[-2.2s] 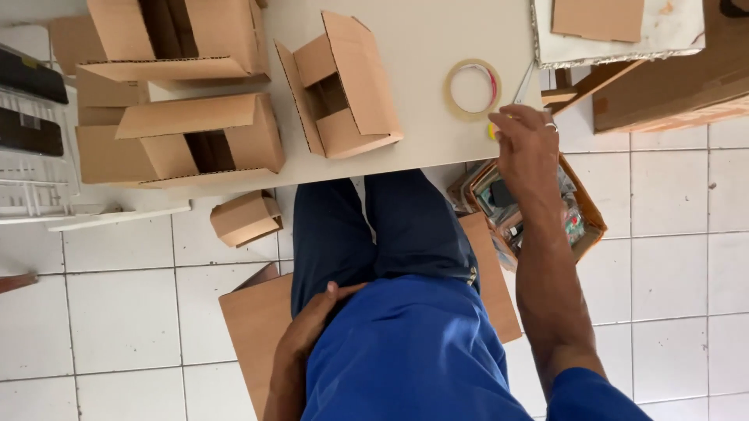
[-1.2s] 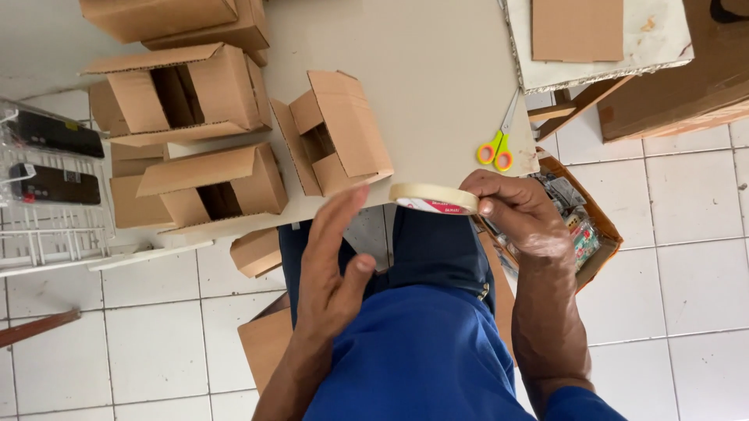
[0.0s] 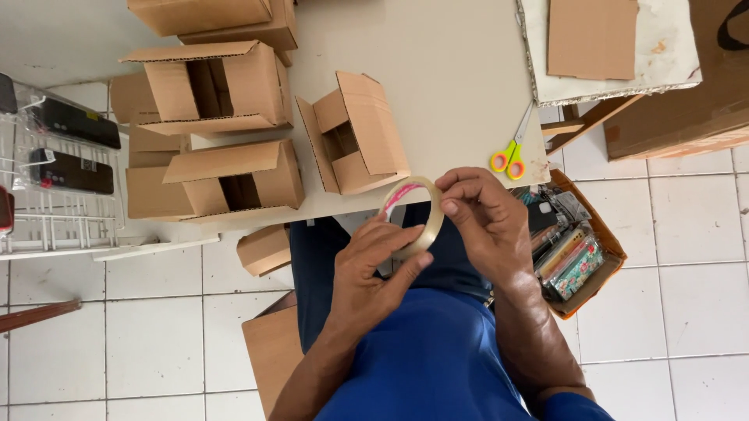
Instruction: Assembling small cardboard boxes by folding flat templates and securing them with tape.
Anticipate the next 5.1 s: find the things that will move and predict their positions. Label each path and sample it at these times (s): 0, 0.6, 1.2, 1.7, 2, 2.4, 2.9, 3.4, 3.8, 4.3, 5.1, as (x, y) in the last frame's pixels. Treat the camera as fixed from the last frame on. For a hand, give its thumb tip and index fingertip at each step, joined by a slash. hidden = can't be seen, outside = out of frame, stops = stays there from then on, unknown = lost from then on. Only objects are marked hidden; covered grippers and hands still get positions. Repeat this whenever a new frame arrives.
clear tape roll: (411, 218) (405, 249) (397, 254) (404, 256) (398, 249) (386, 244) (380, 248) (373, 263) (379, 266) (385, 265) (395, 267)
yellow and orange scissors: (513, 147) (513, 147) (513, 147) (513, 147) (510, 145) (505, 153) (506, 164) (489, 247) (483, 235) (477, 232) (478, 139)
left hand: (432, 259)/(422, 227) (440, 278)/(425, 207) (430, 266)/(420, 223) (433, 267)/(427, 222) (431, 262)/(422, 215) (424, 252)/(412, 204) (421, 255)/(404, 199) (408, 275)/(404, 218) (412, 281)/(409, 224) (417, 276)/(413, 223) (424, 282)/(419, 213)
right hand: (442, 201)/(438, 200) (423, 217)/(422, 219) (419, 211)/(421, 215) (471, 165)/(467, 156) (501, 154)/(520, 141) (502, 169)/(513, 151) (520, 183)/(518, 162) (533, 263)/(490, 241) (527, 247)/(483, 229) (511, 244)/(481, 223) (492, 160)/(484, 158)

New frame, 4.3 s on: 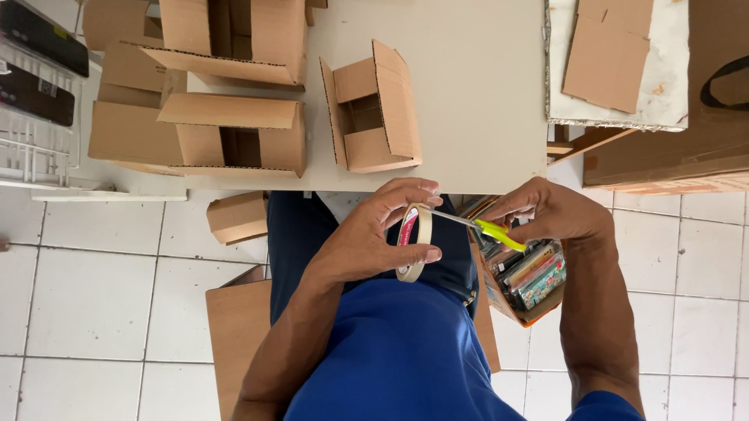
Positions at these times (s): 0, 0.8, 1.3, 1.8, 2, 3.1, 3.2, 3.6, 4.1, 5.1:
clear tape roll: (413, 242) (413, 248) (412, 251) (426, 224) (440, 212) (484, 96) stops
yellow and orange scissors: (483, 227) (489, 138) stops
small cardboard box: (371, 111) (371, 111) (371, 111) (371, 111) (371, 111) (379, 115) (386, 118) (388, 131) stops
left hand: (437, 258)/(439, 205) (441, 265)/(443, 197) (443, 269)/(446, 203) (455, 230)/(427, 162) (457, 224)/(422, 156) (324, 124)/(336, 115) (341, 120)/(341, 114) (385, 139)/(353, 112) (384, 137)/(360, 113) (392, 135)/(392, 105)
right hand: (511, 243)/(486, 219) (497, 161)/(490, 158) (440, 205)/(442, 199) (431, 266)/(461, 213) (436, 239)/(473, 206) (399, 125)/(426, 103) (410, 132)/(434, 103) (401, 149)/(433, 107) (450, 105)/(445, 102) (418, 83)/(409, 81)

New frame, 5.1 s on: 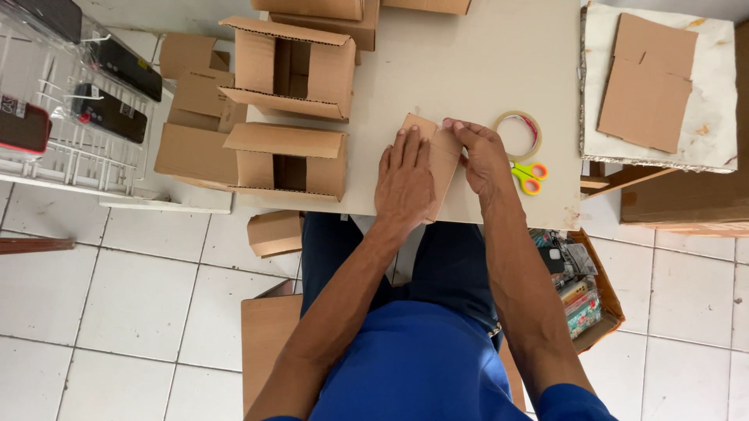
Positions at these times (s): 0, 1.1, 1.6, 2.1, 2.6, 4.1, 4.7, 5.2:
clear tape roll: (515, 136) (515, 136) (515, 136) (515, 136) (515, 136) (514, 137) (519, 151) (523, 178)
small cardboard box: (421, 166) (421, 167) (422, 166) (420, 167) (422, 169) (429, 146) (433, 145) (437, 145)
left hand: (426, 170)/(428, 142) (431, 160)/(437, 130) (431, 162)/(434, 131) (433, 163)/(435, 131) (433, 165)/(434, 131) (456, 187)/(448, 159) (468, 183)/(452, 155) (465, 186)/(455, 159)
right hand: (454, 124)/(446, 121) (447, 124)/(438, 123) (441, 121)/(441, 126) (441, 125)/(451, 120) (440, 122)/(439, 132) (506, 162)/(508, 147) (543, 163)/(537, 152) (556, 212)/(545, 196)

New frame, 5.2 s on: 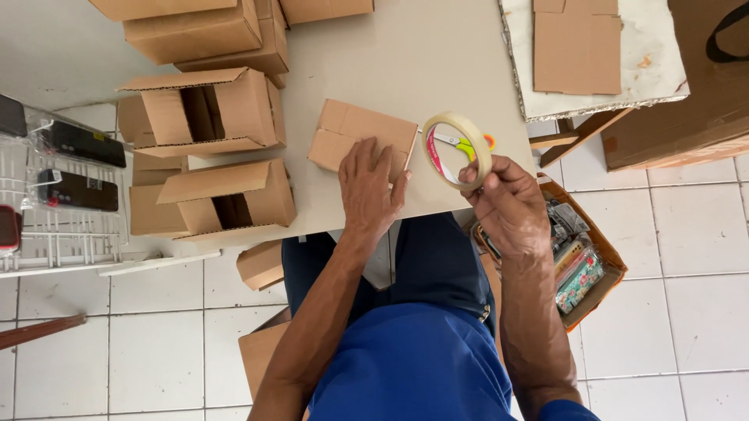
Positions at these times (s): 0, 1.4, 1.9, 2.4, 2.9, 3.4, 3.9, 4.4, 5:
clear tape roll: (456, 151) (408, 216) (413, 235) (417, 255) (414, 255) (405, 259) (397, 252) (392, 258) (385, 262)
yellow and orange scissors: (463, 144) (463, 144) (463, 144) (463, 144) (463, 144) (463, 144) (479, 136) (484, 152) (485, 243)
left hand: (407, 172)/(392, 149) (438, 247)/(417, 167) (441, 268)/(426, 193) (442, 269)/(432, 217) (443, 266)/(434, 224) (427, 261)/(423, 219) (418, 255)/(408, 209) (417, 267)/(408, 214) (413, 281)/(410, 219)
right hand: (492, 177)/(479, 164) (440, 214)/(439, 197) (434, 206)/(431, 211) (439, 212)/(438, 218) (437, 211)/(435, 216) (460, 161)/(457, 147) (487, 154)/(488, 143) (497, 169)/(492, 147) (532, 257)/(490, 236)

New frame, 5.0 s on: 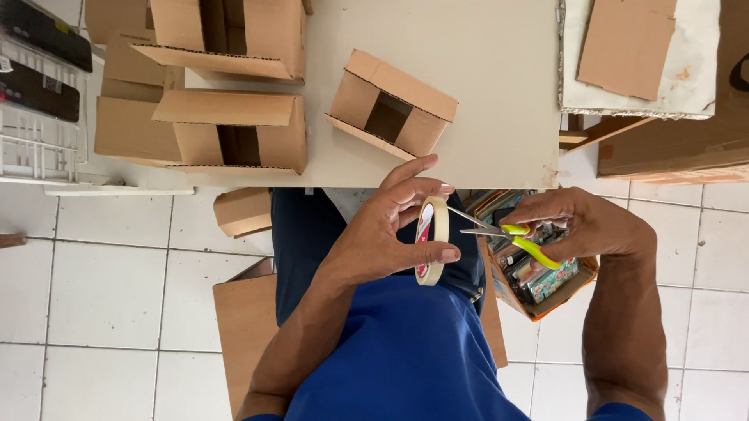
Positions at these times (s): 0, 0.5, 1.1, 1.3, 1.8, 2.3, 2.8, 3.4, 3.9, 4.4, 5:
clear tape roll: (431, 240) (429, 242) (435, 247) (435, 249) (430, 248) (430, 247) (435, 256) (471, 176) (517, 91) (503, 93) (503, 93)
yellow and orange scissors: (508, 234) (509, 227) (503, 223) (501, 224) (528, 178) (501, 134) (506, 142) stops
left hand: (453, 264)/(452, 197) (449, 265)/(451, 199) (457, 270)/(460, 207) (458, 270)/(461, 208) (454, 267)/(457, 192) (457, 269)/(459, 195) (469, 272)/(466, 199) (476, 173)/(448, 103) (365, 155)/(316, 113) (367, 137)/(347, 108) (387, 149)/(383, 141)
right hand: (550, 256)/(510, 227) (547, 248)/(511, 220) (543, 244)/(504, 218) (540, 238)/(503, 217) (537, 201)/(536, 181) (503, 151)/(500, 146) (459, 200)/(464, 194) (491, 206)/(542, 184) (512, 117)/(540, 91) (448, 114)/(490, 86) (456, 126)/(476, 88)

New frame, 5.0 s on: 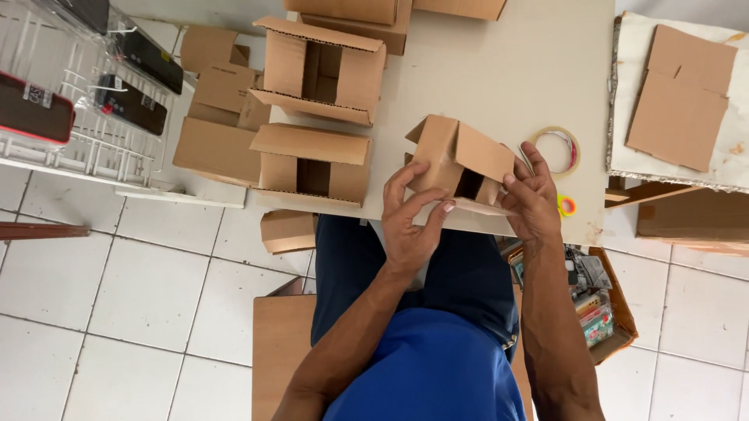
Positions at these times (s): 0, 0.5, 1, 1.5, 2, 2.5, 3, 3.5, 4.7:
left hand: (452, 198)/(450, 191) (425, 170)/(425, 156) (408, 168)/(412, 156) (410, 169)/(413, 146) (420, 168)/(419, 153) (415, 157)/(418, 156) (411, 158)/(415, 159) (409, 160)/(413, 161) (416, 155)/(415, 156)
right hand: (507, 179)/(529, 146) (510, 177)/(540, 143) (505, 162)/(534, 138) (500, 166)/(534, 134) (504, 172)/(541, 136) (496, 176)/(537, 135) (503, 151)/(533, 129) (496, 135)/(514, 115) (495, 130)/(505, 108)

